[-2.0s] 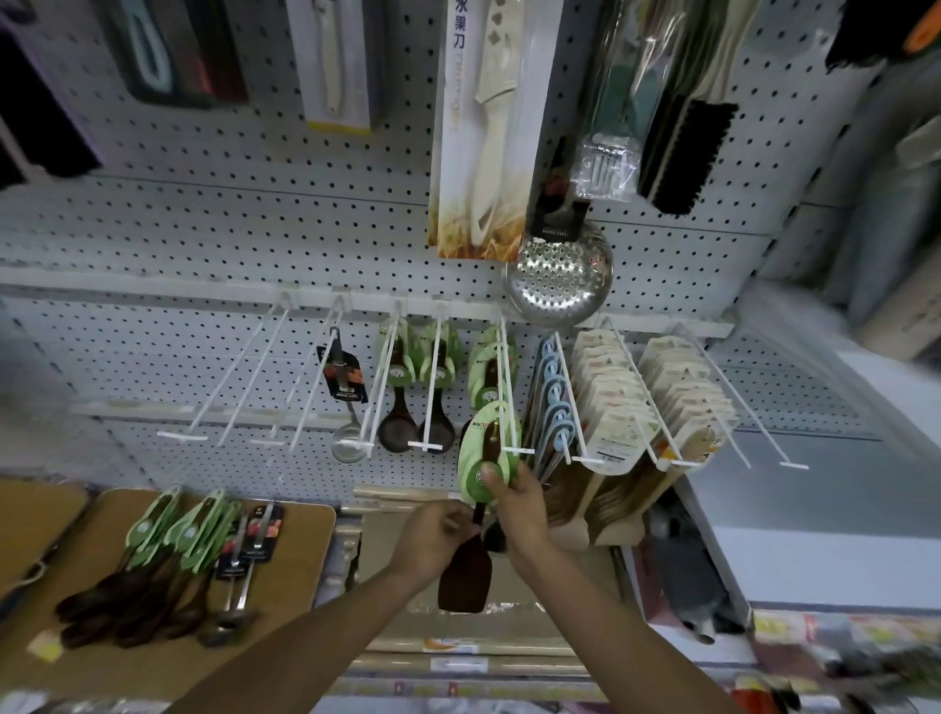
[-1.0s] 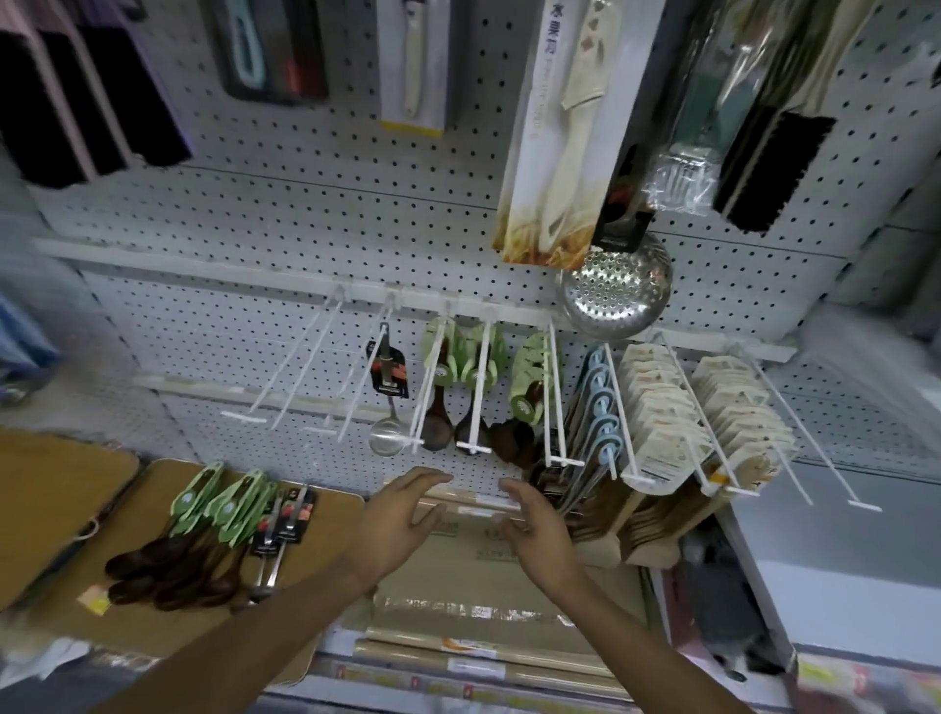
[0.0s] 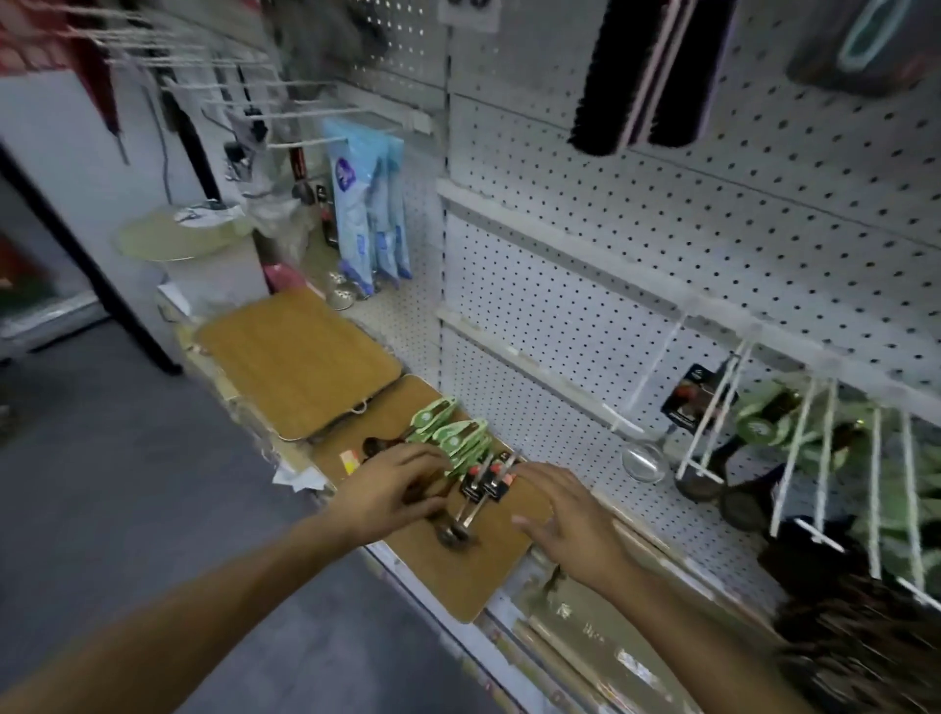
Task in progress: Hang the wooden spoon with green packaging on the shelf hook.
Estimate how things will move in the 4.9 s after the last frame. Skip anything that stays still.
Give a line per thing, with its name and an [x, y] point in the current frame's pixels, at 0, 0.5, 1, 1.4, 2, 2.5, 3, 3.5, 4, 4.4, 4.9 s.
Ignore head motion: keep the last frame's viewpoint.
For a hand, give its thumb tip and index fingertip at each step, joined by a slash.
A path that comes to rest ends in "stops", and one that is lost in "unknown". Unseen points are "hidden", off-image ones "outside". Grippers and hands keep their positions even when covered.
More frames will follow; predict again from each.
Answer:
wooden spoon with green packaging: [448, 459] [448, 459] [448, 459] [443, 455] [428, 411] [500, 426] [607, 562] [658, 628] [747, 672] [749, 666] [752, 647]
wooden spoon with green packaging: [413, 430] [413, 430] [413, 430] [408, 425] [389, 397] [456, 406] [536, 492] [590, 552] [620, 592] [634, 602] [649, 604]
left hand: [447, 501]/[451, 466] [365, 454]/[371, 440] [387, 422]/[391, 418] [397, 437]/[399, 432] [378, 402]/[378, 401] [446, 423]/[451, 395] [542, 511]/[548, 489] [592, 564]/[609, 539] [621, 605]/[638, 580] [642, 616]/[652, 587] [653, 616]/[663, 583]
right hand: [511, 512]/[511, 467] [412, 464]/[424, 447] [411, 434]/[417, 441] [419, 438]/[415, 437] [404, 407]/[413, 402] [476, 425]/[490, 414] [606, 562]/[610, 558] [661, 632]/[678, 598] [754, 676]/[760, 650] [762, 671]/[753, 645] [761, 649]/[761, 629]

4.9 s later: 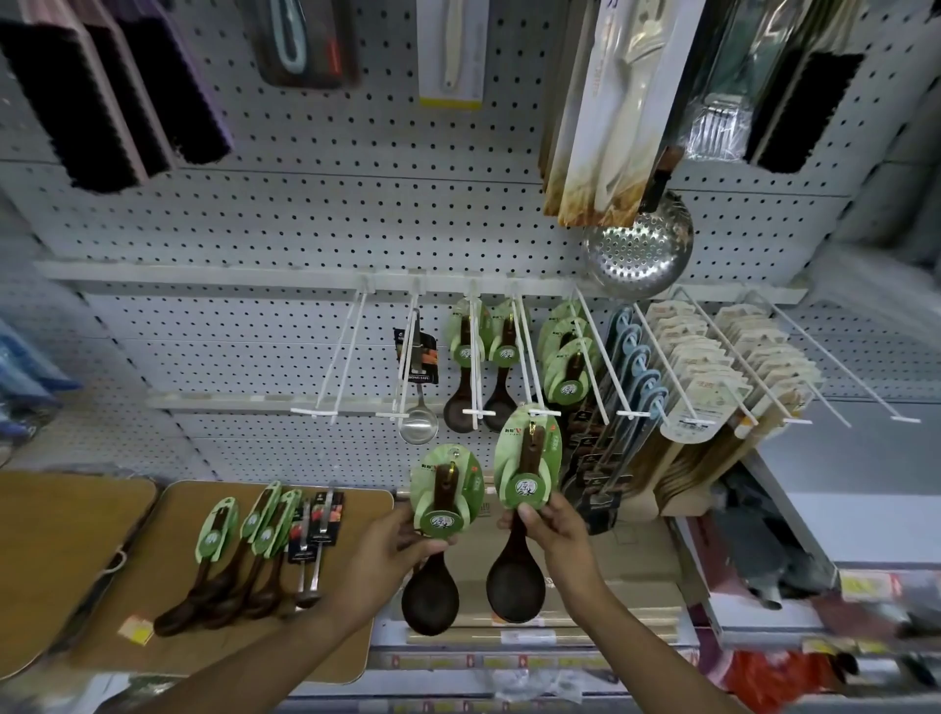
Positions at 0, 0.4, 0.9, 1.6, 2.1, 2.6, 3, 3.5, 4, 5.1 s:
wooden spoon with green packaging: [522, 511] [519, 476] [517, 418] [504, 366] stops
wooden spoon with green packaging: [440, 537] [445, 533] [457, 534] [463, 524] [466, 524] [467, 515] [467, 468] [467, 420] [464, 383] [464, 383]
left hand: [443, 545]/[441, 513] [447, 541]/[449, 512] [461, 541]/[462, 512] [468, 533]/[465, 507] [478, 531]/[473, 516] [469, 532]/[472, 522] [469, 483]/[468, 477] [469, 444]/[462, 437] [450, 440]/[438, 413] [122, 592]/[124, 564]
right hand: [521, 509]/[517, 495] [519, 476]/[513, 469] [509, 419]/[509, 419] [476, 500]/[478, 484] [475, 489]/[476, 482] [477, 478]/[476, 470] [475, 433]/[481, 432] [473, 378]/[476, 383] [479, 425]/[481, 409] [194, 565]/[200, 537]

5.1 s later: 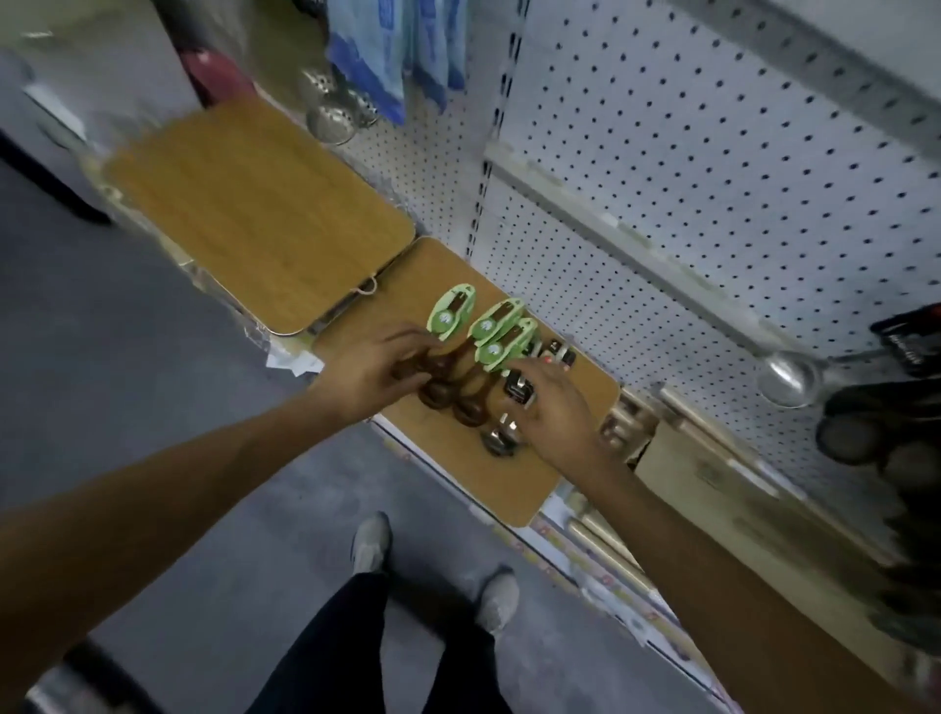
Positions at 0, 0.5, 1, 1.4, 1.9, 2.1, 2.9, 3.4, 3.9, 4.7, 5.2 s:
wooden spoon with green packaging: [470, 340] [470, 340] [466, 335] [464, 309] [578, 318] [634, 394] outside outside outside outside outside
wooden spoon with green packaging: [437, 333] [437, 333] [433, 340] [429, 314] [514, 310] [567, 379] [879, 660] outside outside outside outside
left hand: [428, 378]/[436, 348] [409, 337]/[407, 329] [427, 357]/[420, 351] [422, 336]/[419, 330] [501, 345]/[494, 319] [553, 409]/[563, 385] [912, 701]/[900, 666] outside outside outside outside
right hand: [499, 397]/[506, 365] [455, 356]/[450, 364] [443, 346]/[445, 352] [445, 327]/[450, 332] [543, 353]/[576, 322] [599, 427]/[639, 392] outside outside outside outside outside

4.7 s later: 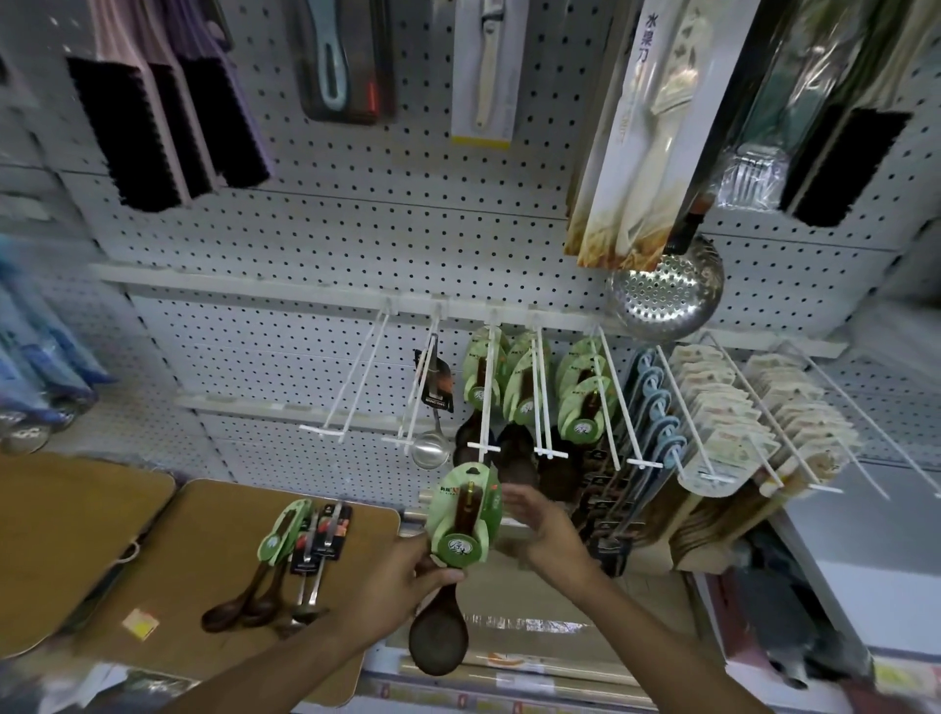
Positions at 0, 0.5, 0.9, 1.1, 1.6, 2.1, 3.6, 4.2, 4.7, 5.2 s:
wooden spoon with green packaging: [453, 565] [468, 569] [469, 574] [469, 565] [474, 497] [478, 463] hidden hidden hidden hidden
wooden spoon with green packaging: [263, 564] [263, 564] [263, 564] [263, 564] [263, 564] [263, 564] [263, 564] [260, 557] [208, 581] [180, 540]
wooden spoon with green packaging: [281, 564] [281, 564] [281, 564] [281, 564] [281, 564] [281, 564] [281, 564] [278, 564] [240, 562] [250, 502]
left hand: [462, 569]/[457, 557] [481, 578]/[483, 560] [482, 584]/[479, 553] [482, 572]/[478, 546] [481, 505]/[477, 490] [482, 475]/[479, 459] [185, 571]/[191, 548] [249, 584]/[243, 555] [210, 607]/[215, 590] [200, 565]/[187, 574]
right hand: [488, 550]/[495, 496] [474, 532]/[475, 512] [472, 524]/[473, 505] [474, 515]/[474, 498] [478, 462]/[480, 450] [482, 428]/[483, 424] [232, 562]/[236, 535] [256, 581]/[262, 579] [213, 586]/[213, 590] [224, 540]/[236, 532]

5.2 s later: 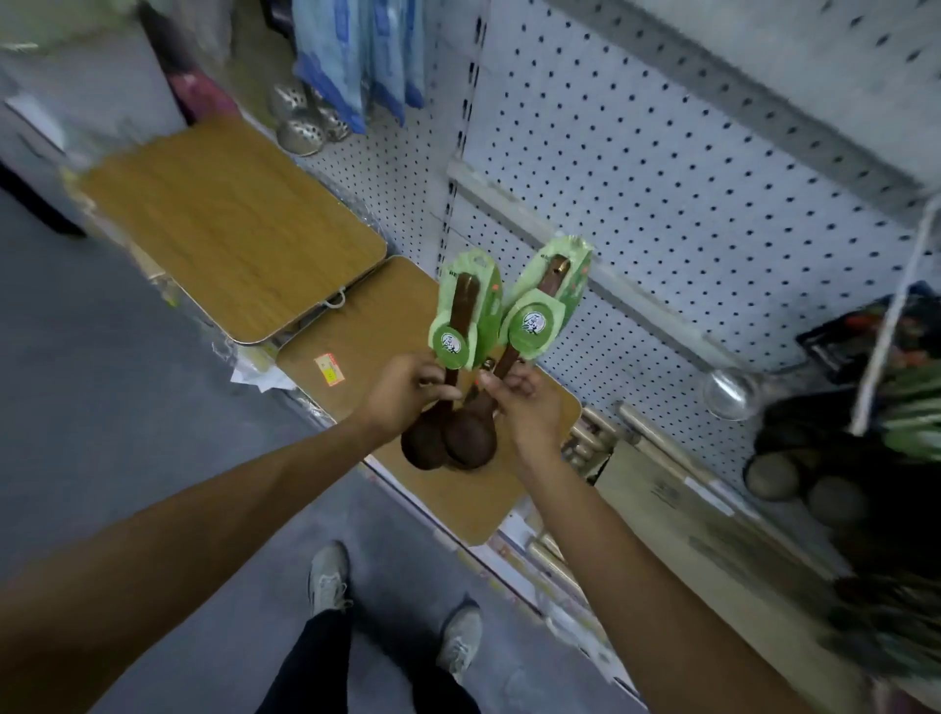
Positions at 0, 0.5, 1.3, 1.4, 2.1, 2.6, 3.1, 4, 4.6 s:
wooden spoon with green packaging: [450, 362] [580, 498] outside outside [934, 709] outside [839, 666] [846, 659] [859, 562]
wooden spoon with green packaging: [516, 350] [649, 514] outside outside outside outside outside stops
left hand: [458, 400]/[442, 401] [594, 538]/[592, 488] outside outside outside outside outside/[900, 681] [878, 700]/[882, 662] [896, 596]/[883, 566]
right hand: [483, 381]/[498, 380] [627, 552]/[646, 505] outside outside outside outside outside outside outside

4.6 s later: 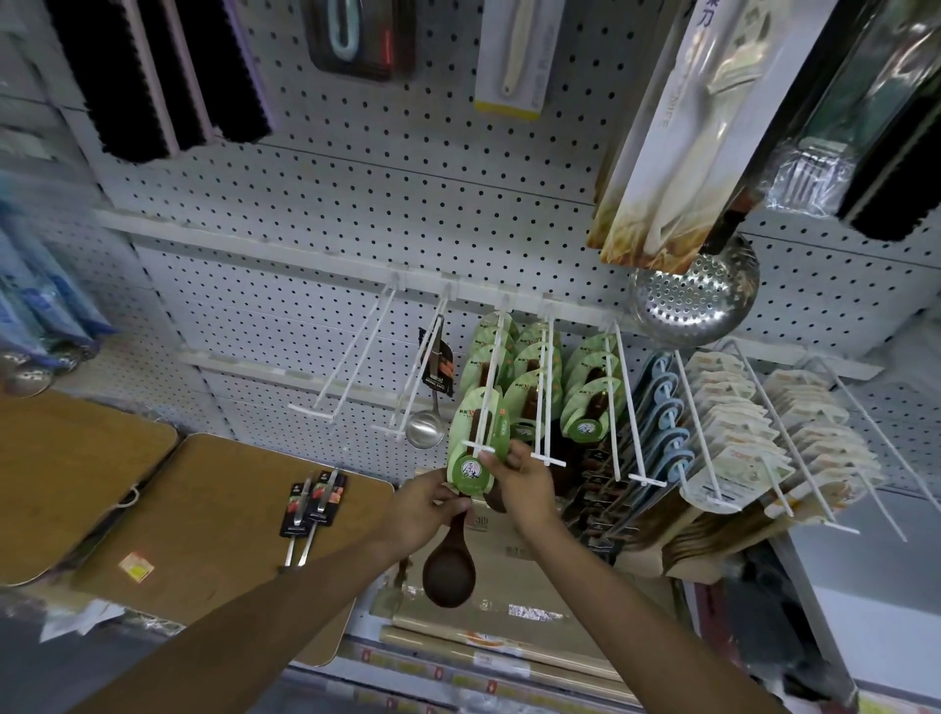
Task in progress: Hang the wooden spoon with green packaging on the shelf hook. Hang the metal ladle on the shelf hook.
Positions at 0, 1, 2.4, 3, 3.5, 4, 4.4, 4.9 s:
wooden spoon with green packaging: [466, 495] [473, 438] stops
metal ladle with black card: [294, 534] hidden [278, 531] [254, 537] [199, 529] [223, 551] [303, 581] [324, 582]
metal ladle with black card: [316, 523] hidden [301, 521] [288, 519] [238, 510] [301, 554] [380, 550] [392, 556]
left hand: [468, 503]/[466, 490] [374, 518]/[383, 486] [279, 544]/[280, 538] [248, 563]/[250, 537] [211, 549]/[208, 533] [242, 560]/[249, 535] [319, 583]/[332, 544] [337, 584]/[350, 549]
right hand: [479, 455]/[480, 449] [426, 513]/[416, 483] [309, 537]/[315, 532] [288, 549]/[296, 531] [244, 513]/[243, 509] [300, 545]/[309, 560] [381, 544]/[383, 523] [392, 545]/[393, 529]

